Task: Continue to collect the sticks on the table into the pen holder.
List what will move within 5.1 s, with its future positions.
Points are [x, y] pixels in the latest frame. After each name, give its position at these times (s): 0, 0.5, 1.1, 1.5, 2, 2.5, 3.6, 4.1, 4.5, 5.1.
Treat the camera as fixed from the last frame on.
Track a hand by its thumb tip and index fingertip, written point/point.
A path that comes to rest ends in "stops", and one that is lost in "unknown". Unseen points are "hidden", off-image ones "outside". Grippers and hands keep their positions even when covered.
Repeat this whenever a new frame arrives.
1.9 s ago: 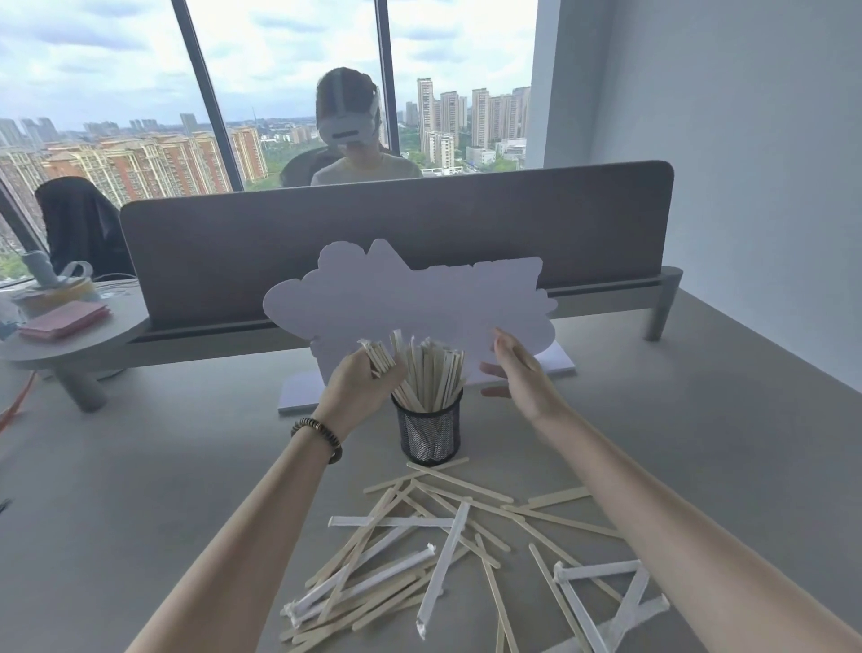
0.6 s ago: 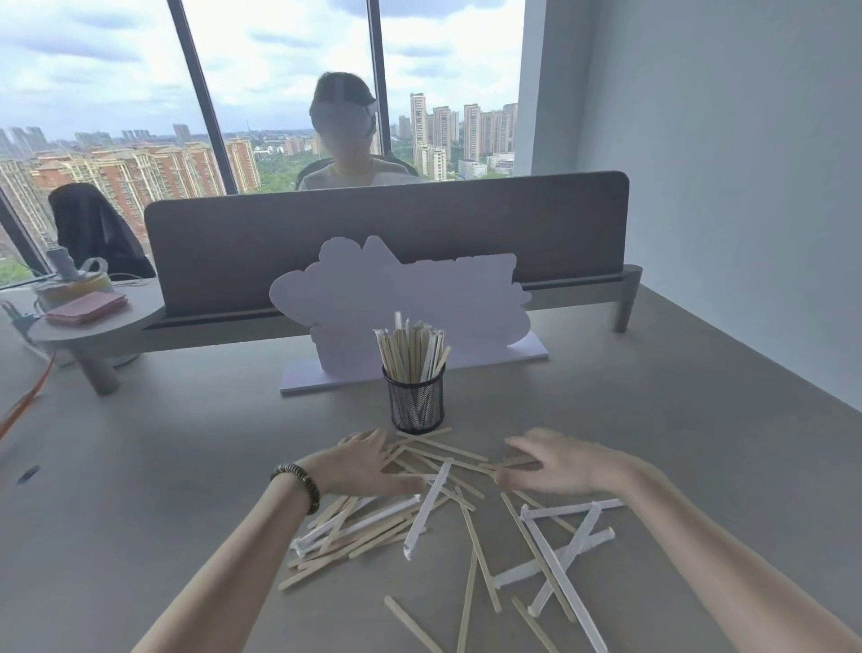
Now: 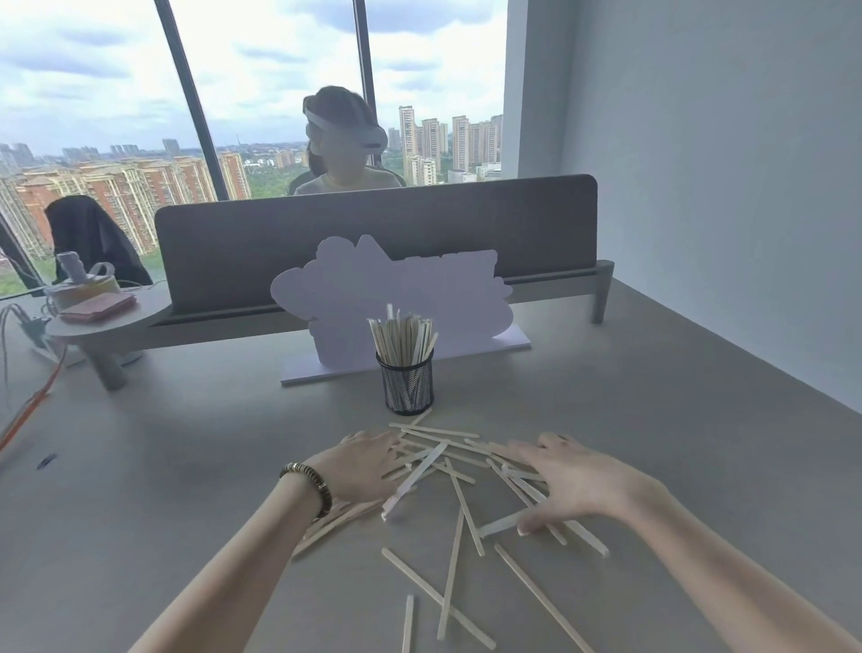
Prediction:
bunch of wooden and wrapped sticks: [370, 498] [384, 487] [388, 484] [380, 490] [390, 479] [392, 476] [381, 400] [356, 412] [366, 433] [367, 438]
bunch of wooden and wrapped sticks: [539, 502] [517, 478] [504, 462] [495, 458] [517, 453] [521, 448] [521, 421] [504, 411] [499, 438] [502, 436]
left hand: [401, 489]/[394, 448] [399, 489]/[390, 460] [403, 490]/[388, 457] [402, 495]/[390, 463] [387, 486]/[383, 459] [389, 487]/[384, 474] [400, 414]/[374, 424] [384, 382]/[365, 425] [392, 406]/[378, 439] [395, 400]/[378, 427]
right hand: [517, 533]/[499, 439] [520, 477]/[505, 455] [517, 467]/[511, 460] [505, 463]/[504, 458] [502, 438]/[500, 449] [504, 429]/[492, 436] [491, 378]/[520, 405] [481, 369]/[493, 420] [457, 401]/[489, 430] [466, 389]/[494, 423]

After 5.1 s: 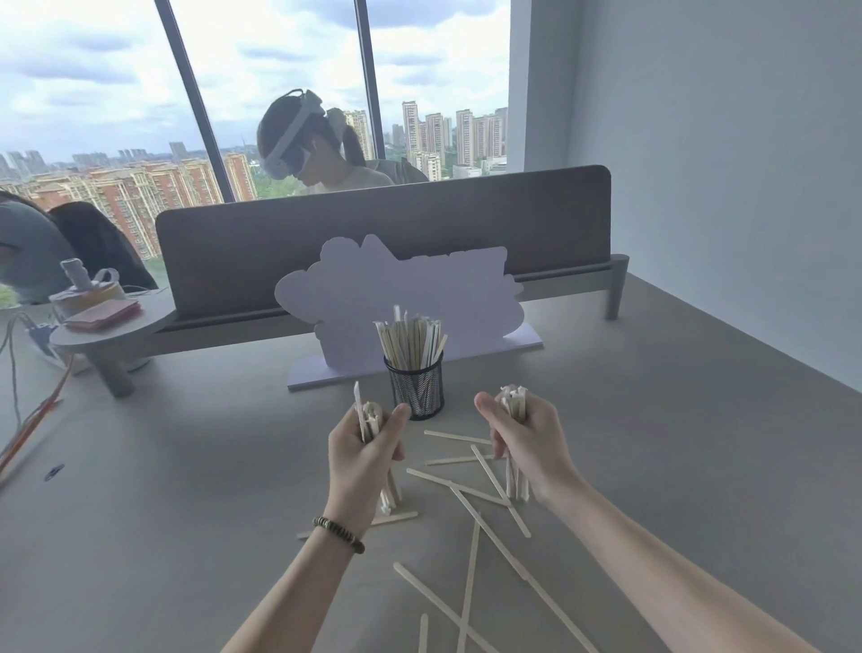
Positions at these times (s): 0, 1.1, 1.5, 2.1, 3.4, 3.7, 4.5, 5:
bunch of wooden and wrapped sticks: [376, 448] [379, 452] [377, 456] [370, 441] [336, 393] [336, 367] [348, 362] [367, 322]
bunch of wooden and wrapped sticks: [516, 442] [518, 442] [519, 442] [518, 433] [441, 317] [430, 331] [427, 347] hidden
left hand: [404, 408]/[387, 436] [415, 436]/[404, 458] [401, 408]/[391, 429] [397, 378]/[358, 419] [331, 364]/[331, 381] [331, 340]/[331, 354] [341, 336]/[342, 347] [356, 300]/[355, 314]
right hand: [479, 395]/[509, 431] [489, 392]/[502, 431] [488, 393]/[504, 436] [495, 380]/[498, 414] [444, 293]/[451, 302] [422, 326]/[442, 329] [423, 329]/[416, 316] [450, 312]/[449, 294]

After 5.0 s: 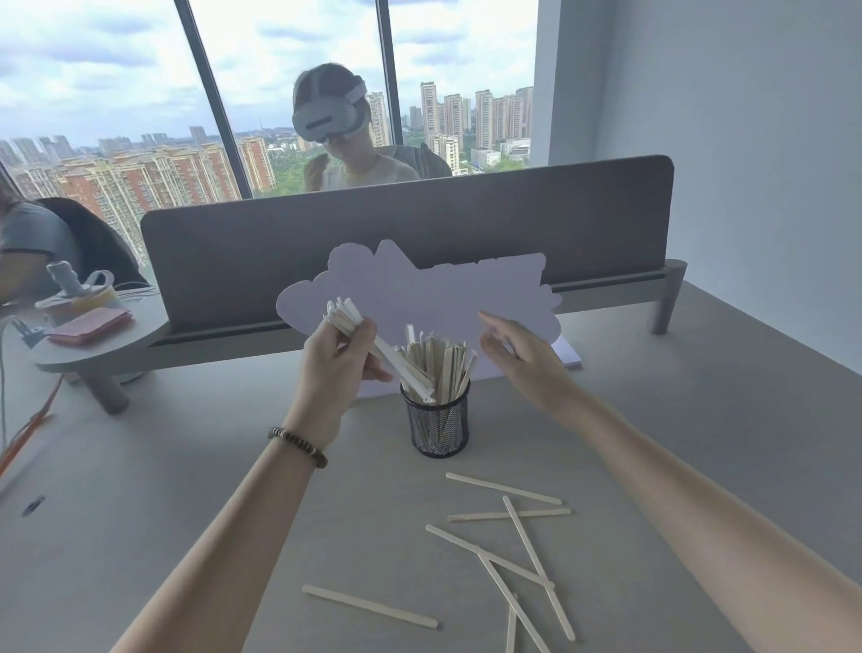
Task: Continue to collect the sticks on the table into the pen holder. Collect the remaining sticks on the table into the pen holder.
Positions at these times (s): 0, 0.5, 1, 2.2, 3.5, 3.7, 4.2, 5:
bunch of wooden and wrapped sticks: [381, 350] [417, 369] [418, 374] hidden hidden hidden hidden hidden
small bunch of wooden sticks: hidden hidden [377, 606] [371, 608] [423, 647] [397, 630] [383, 641] outside
small bunch of wooden sticks: [508, 529] [508, 529] [508, 529] [512, 541] [568, 635] [538, 606] [520, 580] [537, 545]
left hand: [369, 324]/[368, 340] [416, 350]/[397, 377] [437, 377]/[423, 385] outside/[443, 571] outside/[450, 591] [446, 622]/[429, 567] [394, 612]/[397, 579] [390, 648]/[402, 636]
right hand: [482, 336]/[479, 312] [560, 374]/[544, 379] [548, 414]/[535, 424] [524, 586]/[505, 508] outside/[567, 636] [572, 621]/[561, 614] [540, 602]/[551, 603] [563, 585]/[551, 577]

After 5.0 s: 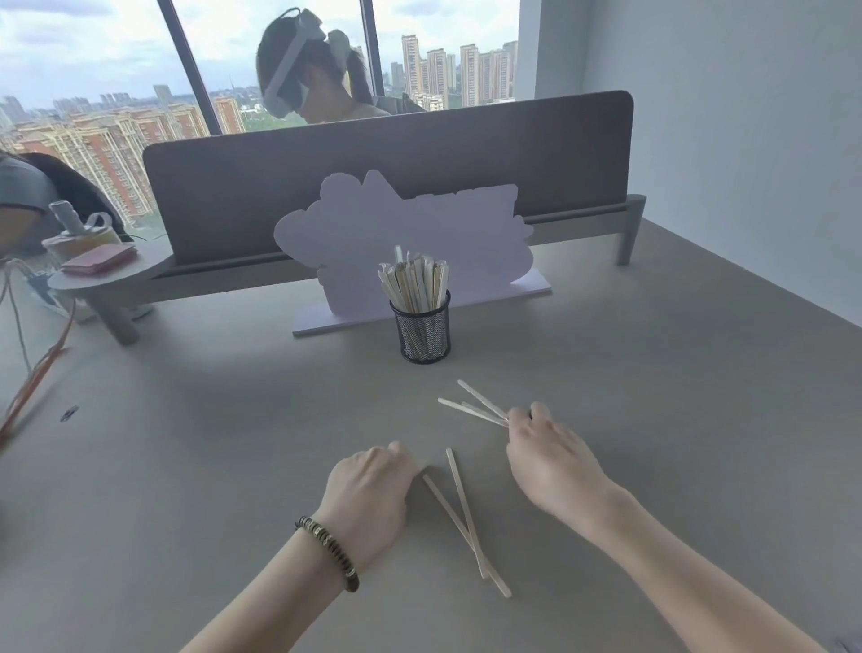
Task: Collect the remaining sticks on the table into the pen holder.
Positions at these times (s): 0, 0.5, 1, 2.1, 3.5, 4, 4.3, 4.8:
small bunch of wooden sticks: [384, 491] [415, 473] [442, 482] [397, 433] [385, 407] [372, 305] [383, 271] [391, 283]
small bunch of wooden sticks: [505, 421] [506, 424] [500, 437] [515, 410] [482, 393] [456, 288] [446, 262] [436, 261]
left hand: [386, 483]/[396, 472] [434, 459]/[415, 471] [431, 493]/[430, 488] [417, 403]/[414, 446] [381, 391]/[395, 394] [371, 293]/[376, 301] [382, 257]/[385, 265] [390, 274]/[383, 284]
right hand: [523, 437]/[513, 434] [507, 426]/[519, 447] [483, 451]/[496, 446] [502, 402]/[495, 416] [478, 363]/[471, 384] [456, 263]/[453, 278] [448, 238]/[455, 243] [434, 231]/[440, 246]

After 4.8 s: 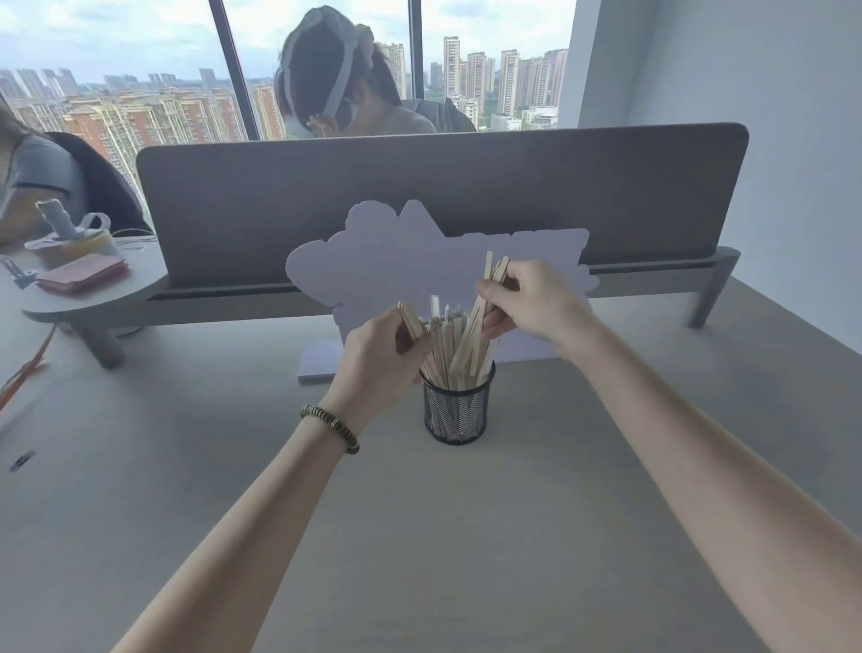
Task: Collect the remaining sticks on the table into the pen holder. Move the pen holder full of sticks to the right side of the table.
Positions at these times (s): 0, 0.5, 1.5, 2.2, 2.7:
black mesh pen holder: [457, 407] [457, 407] [459, 407] [661, 392] [764, 379]
small bunch of wooden sticks: [481, 319] [472, 352] hidden hidden hidden
left hand: [423, 336]/[412, 347] [434, 345]/[420, 322] [435, 421]/[449, 395] [629, 395]/[638, 374] [727, 383]/[741, 366]
right hand: [484, 286]/[490, 304] [469, 326]/[480, 284] [479, 423]/[467, 392] [683, 400]/[671, 372] [791, 389]/[780, 362]

